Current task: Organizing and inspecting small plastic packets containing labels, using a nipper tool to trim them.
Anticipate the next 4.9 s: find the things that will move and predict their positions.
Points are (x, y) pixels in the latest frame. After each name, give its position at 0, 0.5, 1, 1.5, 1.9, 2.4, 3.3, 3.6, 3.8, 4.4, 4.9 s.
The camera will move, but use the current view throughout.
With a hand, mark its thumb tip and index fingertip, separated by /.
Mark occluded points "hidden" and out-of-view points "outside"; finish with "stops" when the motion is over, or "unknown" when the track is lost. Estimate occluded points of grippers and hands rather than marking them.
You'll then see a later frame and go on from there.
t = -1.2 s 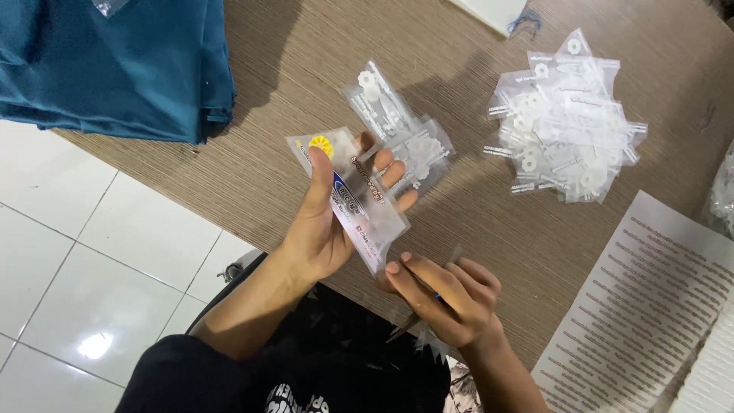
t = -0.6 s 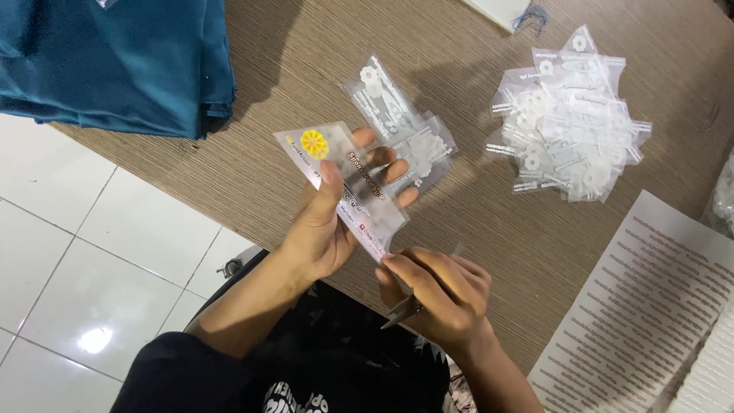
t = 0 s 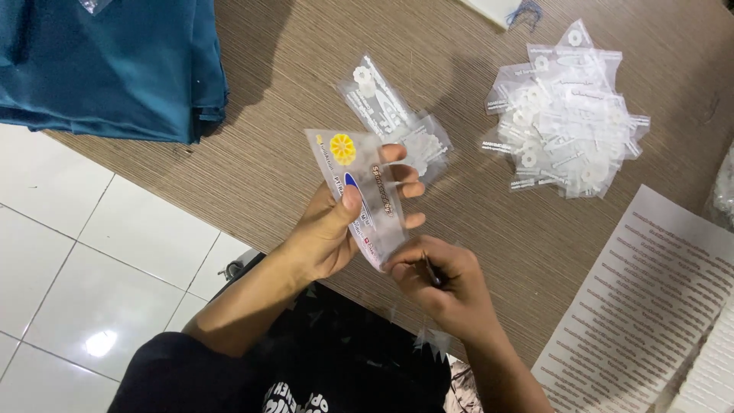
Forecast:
clear label with yellow and blue logos: (361, 195) (367, 193) (367, 194) (369, 200) (365, 203) (345, 191) (397, 225) (401, 219) (400, 218) (380, 227) (383, 234)
black thread nipper: (432, 273) (416, 280) (415, 280) (473, 258) (514, 239) (550, 261) (504, 264) (519, 260) (513, 262) (461, 269) (462, 270)
clear label with white print: hidden hidden hidden (386, 219) (418, 210) (460, 228) stops
left hand: (353, 194)/(401, 152) (361, 190)/(407, 154) (364, 194)/(407, 157) (401, 228)/(410, 166) (404, 234)/(412, 169) (379, 209)/(390, 152) (344, 283)/(377, 179) (418, 281)/(441, 211) (443, 250)/(441, 213) (456, 235)/(419, 210) (440, 236)/(397, 194)
right hand: (396, 272)/(388, 274) (360, 286)/(390, 268) (383, 271)/(385, 267) (446, 237)/(448, 250) (489, 238)/(482, 252) (524, 245)/(530, 244) (471, 258)/(461, 261) (484, 249)/(472, 253) (482, 243)/(473, 244) (476, 256)/(442, 263) (478, 253)/(441, 267)

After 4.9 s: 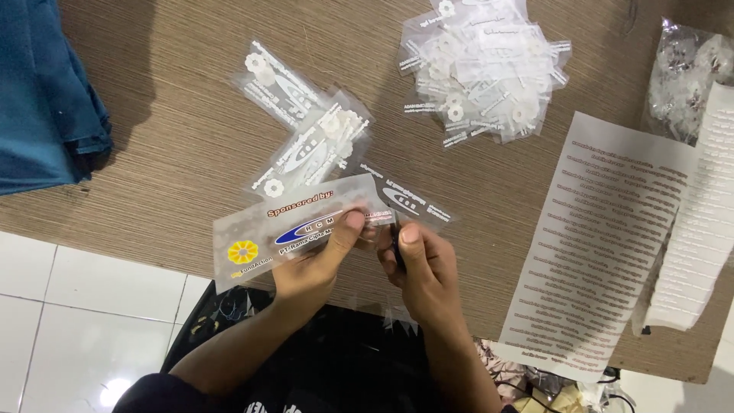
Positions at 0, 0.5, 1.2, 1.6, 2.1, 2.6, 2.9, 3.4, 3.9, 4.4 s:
clear label with yellow and blue logos: (304, 229) (308, 233) (311, 236) (352, 252) (350, 255) (330, 247) (326, 264) (321, 296) (319, 297) (320, 301)
black thread nipper: (398, 245) (400, 244) (403, 239) (450, 229) (430, 262) (374, 280) (403, 264) (394, 250) stops
left hand: (364, 216)/(310, 184) (363, 229)/(319, 202) (383, 222)/(359, 210) (385, 253)/(382, 241) (372, 286)/(369, 255) (349, 226)/(364, 219) (347, 236)/(326, 263) (364, 267)/(330, 291) (360, 256)/(344, 286) (360, 259)/(339, 290)
right hand: (407, 224)/(379, 246) (409, 226)/(383, 253) (417, 225)/(391, 260) (414, 234)/(411, 214) (388, 258)/(387, 261) (342, 282)/(345, 292) (406, 249)/(383, 257) (389, 248)/(371, 253) (391, 250)/(375, 260) (386, 252)/(381, 274)

